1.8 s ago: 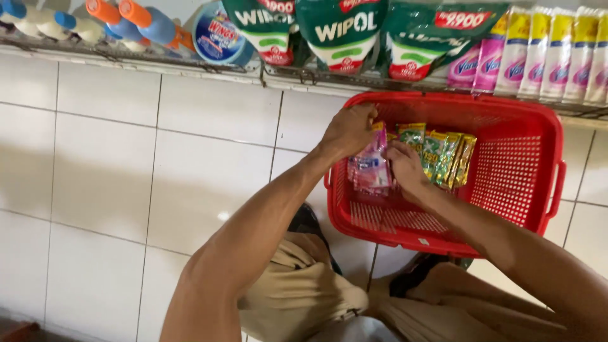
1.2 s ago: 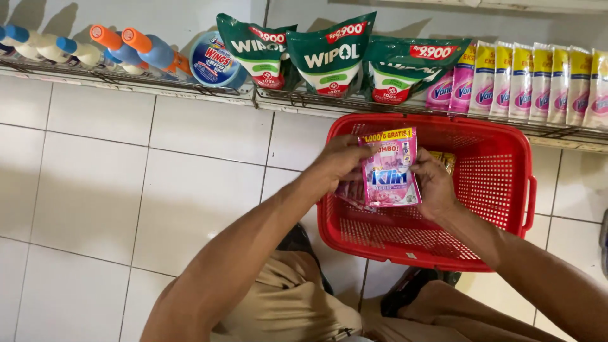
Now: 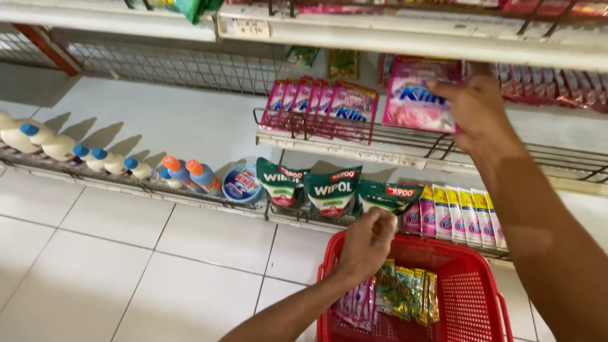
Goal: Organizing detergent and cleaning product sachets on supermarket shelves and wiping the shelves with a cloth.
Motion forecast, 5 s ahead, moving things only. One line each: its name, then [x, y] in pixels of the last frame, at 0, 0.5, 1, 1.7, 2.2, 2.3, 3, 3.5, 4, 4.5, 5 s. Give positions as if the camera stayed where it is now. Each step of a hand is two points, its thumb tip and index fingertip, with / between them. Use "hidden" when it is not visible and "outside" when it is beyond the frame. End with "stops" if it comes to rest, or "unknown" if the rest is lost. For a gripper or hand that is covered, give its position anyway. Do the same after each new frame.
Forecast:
pink So Klin detergent sachet: [424, 93] [370, 102] [366, 115] [368, 115] [370, 117] [371, 116] [368, 119] stops
left hand: [392, 220]/[395, 223] [403, 250]/[406, 239] [399, 256]/[400, 252] [397, 262]/[397, 259] [395, 267]/[393, 266] [396, 268]/[395, 266] [396, 275]/[393, 270] [386, 282]/[382, 276] [355, 268]/[355, 269] [353, 266]/[350, 261] [342, 309]/[341, 302]
right hand: [427, 87]/[444, 61] [375, 102]/[392, 61] [367, 121]/[373, 104] [356, 126]/[367, 96] [346, 122]/[348, 80] [346, 122]/[347, 81] [345, 119]/[351, 80] [364, 103]/[371, 79] [389, 259]/[389, 256] [340, 284]/[338, 286] [349, 282]/[349, 280]

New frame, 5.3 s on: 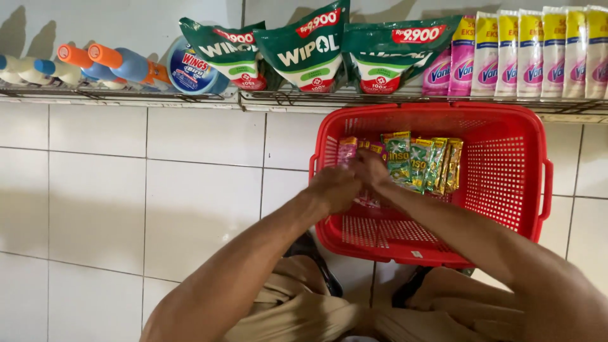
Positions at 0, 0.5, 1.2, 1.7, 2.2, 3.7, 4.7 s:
pink So Klin detergent sachet: [349, 160] [371, 168] [396, 151] outside outside outside outside
left hand: [346, 196]/[350, 189] [360, 158]/[352, 142] [380, 135]/[381, 126] [393, 116]/[398, 117] [401, 139]/[405, 126] [431, 162]/[437, 153] [430, 170]/[434, 162]
right hand: [352, 164]/[354, 161] [393, 165]/[383, 154] [412, 155]/[419, 114] outside outside outside outside

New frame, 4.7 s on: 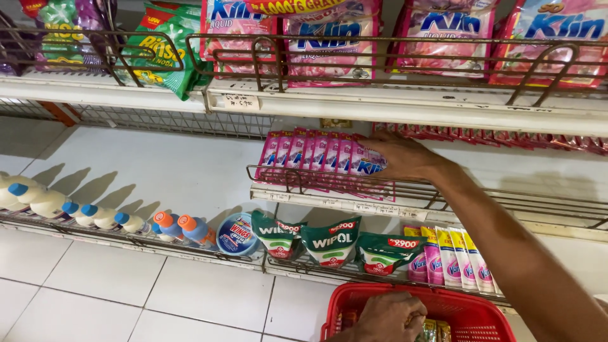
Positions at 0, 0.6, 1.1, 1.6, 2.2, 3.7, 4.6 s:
pink So Klin detergent sachet: [372, 165] [373, 163] [362, 156] stops
pink So Klin detergent sachet: hidden hidden hidden hidden [370, 334] [418, 136] [392, 159]
left hand: [419, 323]/[421, 317] [403, 323]/[398, 318] [349, 319]/[352, 318] [349, 317]/[355, 306] [353, 295]/[354, 283] [408, 296]/[403, 307] [414, 317]/[409, 317]
right hand: [365, 184]/[359, 141] [385, 175]/[383, 150] [382, 307]/[377, 304] outside/[338, 332] [375, 332]/[372, 322] [427, 127]/[431, 102] [396, 170]/[386, 139]

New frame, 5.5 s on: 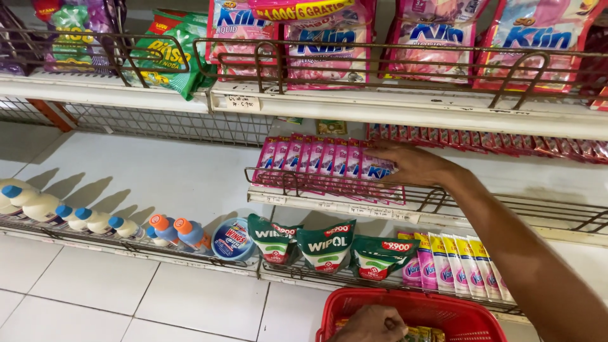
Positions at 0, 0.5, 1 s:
pink So Klin detergent sachet: [383, 170] [383, 171] [391, 181]
left hand: [403, 332]/[399, 330] [403, 336]/[398, 334] [375, 334]/[372, 326]
right hand: [377, 186]/[364, 152] [378, 186]/[363, 153] [425, 277]/[408, 258]

